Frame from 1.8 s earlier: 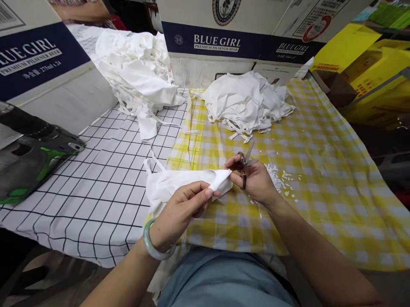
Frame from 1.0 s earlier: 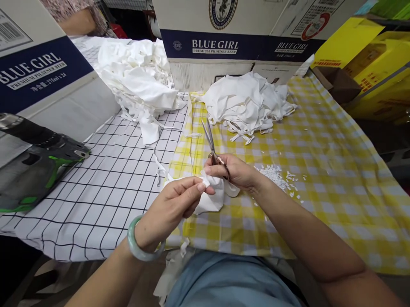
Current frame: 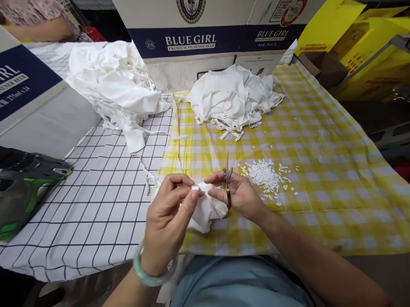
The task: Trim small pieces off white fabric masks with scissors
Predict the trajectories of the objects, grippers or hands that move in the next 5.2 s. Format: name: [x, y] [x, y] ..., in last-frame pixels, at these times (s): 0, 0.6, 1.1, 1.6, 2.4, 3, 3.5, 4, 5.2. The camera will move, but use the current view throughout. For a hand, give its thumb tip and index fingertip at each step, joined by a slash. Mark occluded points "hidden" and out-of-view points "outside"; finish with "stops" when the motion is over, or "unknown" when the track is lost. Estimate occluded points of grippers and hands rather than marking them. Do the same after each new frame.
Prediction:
metal scissors with copper handles: [227, 179] [214, 180] [202, 169] [225, 189] [219, 209] [221, 206] [225, 206] [263, 201] [201, 194]
white fabric mask with straps: [206, 207] [191, 211] [192, 210] [192, 209] [179, 203] [181, 201] [182, 200] [210, 201] [173, 227]
left hand: [199, 192]/[205, 198] [188, 197]/[197, 205] [185, 203]/[197, 209] [195, 191]/[208, 206] [202, 200]/[209, 218] [204, 202]/[215, 215] [208, 200]/[218, 213] [260, 191]/[262, 208] [136, 194]/[141, 194]
right hand: [207, 195]/[208, 184] [197, 198]/[197, 187] [185, 191]/[191, 188] [209, 204]/[218, 197] [211, 230]/[233, 220] [214, 226]/[236, 219] [215, 221]/[239, 219] [256, 209]/[275, 220] [188, 203]/[198, 201]

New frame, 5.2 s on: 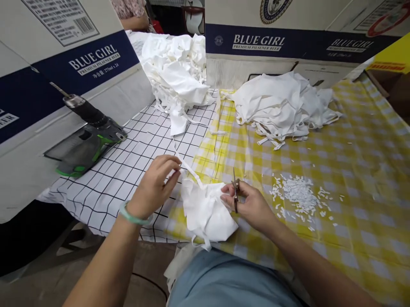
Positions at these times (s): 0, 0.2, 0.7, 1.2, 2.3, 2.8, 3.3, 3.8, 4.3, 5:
metal scissors with copper handles: [236, 190] [214, 180] [250, 168] [235, 176] [256, 177] [256, 203] [252, 207] [254, 208] [289, 218] [241, 199]
white fabric mask with straps: [206, 211] [203, 213] [211, 204] [211, 199] [229, 208] [239, 215] [242, 210] [242, 210] [244, 200] [222, 214]
left hand: [180, 171]/[184, 173] [155, 178]/[153, 176] [146, 178]/[154, 178] [185, 204]/[222, 225] [236, 193]/[249, 199] [240, 189]/[250, 206] [246, 194]/[247, 216] [248, 197]/[252, 213] [295, 207]/[293, 223] [211, 223]/[216, 200]
right hand: [222, 195]/[231, 196] [212, 189]/[213, 188] [239, 177]/[244, 171] [216, 181]/[224, 179] [232, 190]/[240, 185] [242, 223]/[263, 218] [238, 227]/[262, 224] [238, 225]/[265, 224] [276, 228]/[302, 245] [231, 218]/[237, 203]

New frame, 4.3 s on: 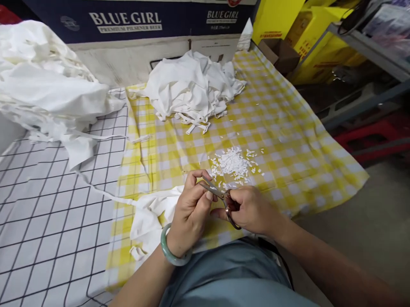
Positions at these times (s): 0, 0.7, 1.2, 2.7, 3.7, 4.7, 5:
metal scissors with copper handles: [223, 196] [177, 203] outside [165, 155] [156, 186] [193, 199] [193, 198]
white fabric mask with straps: [157, 215] [162, 229] [150, 18] hidden hidden hidden hidden
white fabric mask with straps: hidden hidden hidden [125, 189] [131, 223] [169, 206] [169, 205]
left hand: [211, 191]/[216, 205] [158, 244]/[153, 218] [151, 68]/[134, 21] [127, 219]/[139, 218] [86, 214]/[108, 220] [170, 196]/[178, 204] [170, 197]/[180, 201]
right hand: [214, 212]/[237, 214] [169, 230]/[175, 209] [173, 35]/[190, 31] [144, 184]/[155, 167] [132, 214]/[154, 196] [185, 224]/[206, 207] [186, 221]/[208, 208]

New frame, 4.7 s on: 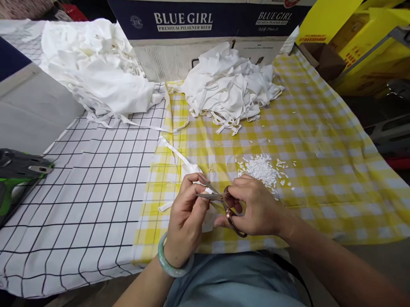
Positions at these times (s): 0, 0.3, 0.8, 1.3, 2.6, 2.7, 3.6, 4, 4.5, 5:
metal scissors with copper handles: [222, 199] [223, 198] [253, 200] [285, 190] [190, 173] [188, 172] [191, 165] [188, 196] [212, 200] [214, 196]
white fabric mask with straps: [205, 200] [206, 200] [204, 186] [201, 187] [187, 227] [187, 226] [179, 224] [186, 232] [201, 226] [206, 224]
left hand: [207, 192]/[214, 200] [207, 192]/[216, 199] [244, 189]/[250, 201] [235, 227]/[231, 241] [169, 206]/[183, 206] [174, 203]/[184, 203] [159, 183]/[170, 190] [170, 182]/[181, 194] [190, 190]/[201, 200] [196, 190]/[205, 197]
right hand: [214, 222]/[235, 210] [215, 219]/[237, 211] [241, 218]/[266, 218] [262, 201]/[261, 194] [181, 191]/[187, 182] [178, 191]/[186, 182] [169, 182]/[182, 177] [171, 206]/[181, 202] [200, 224]/[223, 211] [203, 217]/[224, 209]

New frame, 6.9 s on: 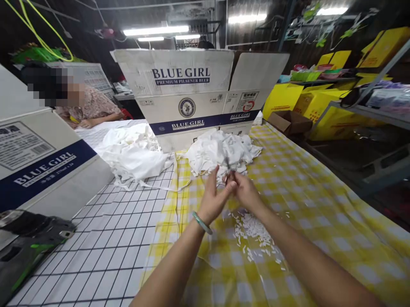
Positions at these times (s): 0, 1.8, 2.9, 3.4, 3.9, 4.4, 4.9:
metal scissors with copper handles: [229, 177] [222, 241] [222, 241] [222, 241] [226, 246] [256, 250] [238, 269]
bunch of white fabric masks: hidden [157, 231] [145, 231] [160, 225] [148, 232] stops
white fabric mask with straps: hidden hidden [136, 246] [94, 249] [170, 261] [175, 252] [186, 270]
left hand: [227, 180]/[221, 167] [128, 228]/[129, 221] [127, 276]/[137, 280] unknown
right hand: [226, 178]/[225, 179] [156, 230]/[148, 203] [148, 226]/[142, 229] [125, 272]/[118, 254] [231, 238]/[231, 243] [258, 236]/[255, 237] [231, 258]/[232, 254]

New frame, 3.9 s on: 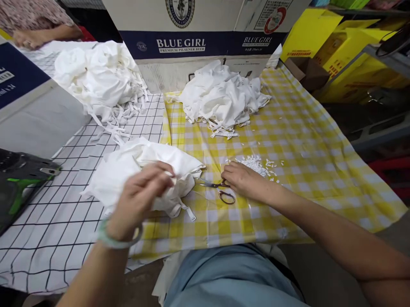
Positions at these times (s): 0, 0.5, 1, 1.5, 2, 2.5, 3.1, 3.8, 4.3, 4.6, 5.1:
metal scissors with copper handles: [220, 187] [250, 189] [232, 202] [247, 191] [239, 188] [244, 199] [244, 202] [249, 202] [268, 203] [264, 199] [309, 126]
white fabric mask with straps: [168, 194] [172, 188] [184, 202] [188, 199] [192, 190] [198, 191] [201, 190] [209, 188] [214, 191] [202, 196] [203, 185]
left hand: [179, 178]/[183, 186] [188, 179]/[192, 189] [226, 194]/[231, 204] [225, 184]/[233, 192] [228, 181]/[237, 190] [234, 183]/[240, 196] [236, 186]/[240, 197] [247, 187]/[249, 199] [257, 190]/[256, 204] [232, 212]/[246, 202] [203, 204]/[200, 197]
right hand: [227, 180]/[226, 185] [256, 178]/[252, 179] [228, 194]/[229, 191] [235, 200]/[241, 188] [223, 192]/[230, 190] [236, 207]/[251, 202] [237, 207]/[258, 207] [243, 206]/[264, 211] [261, 203]/[267, 209] [241, 204]/[246, 198] [241, 134]/[276, 120]

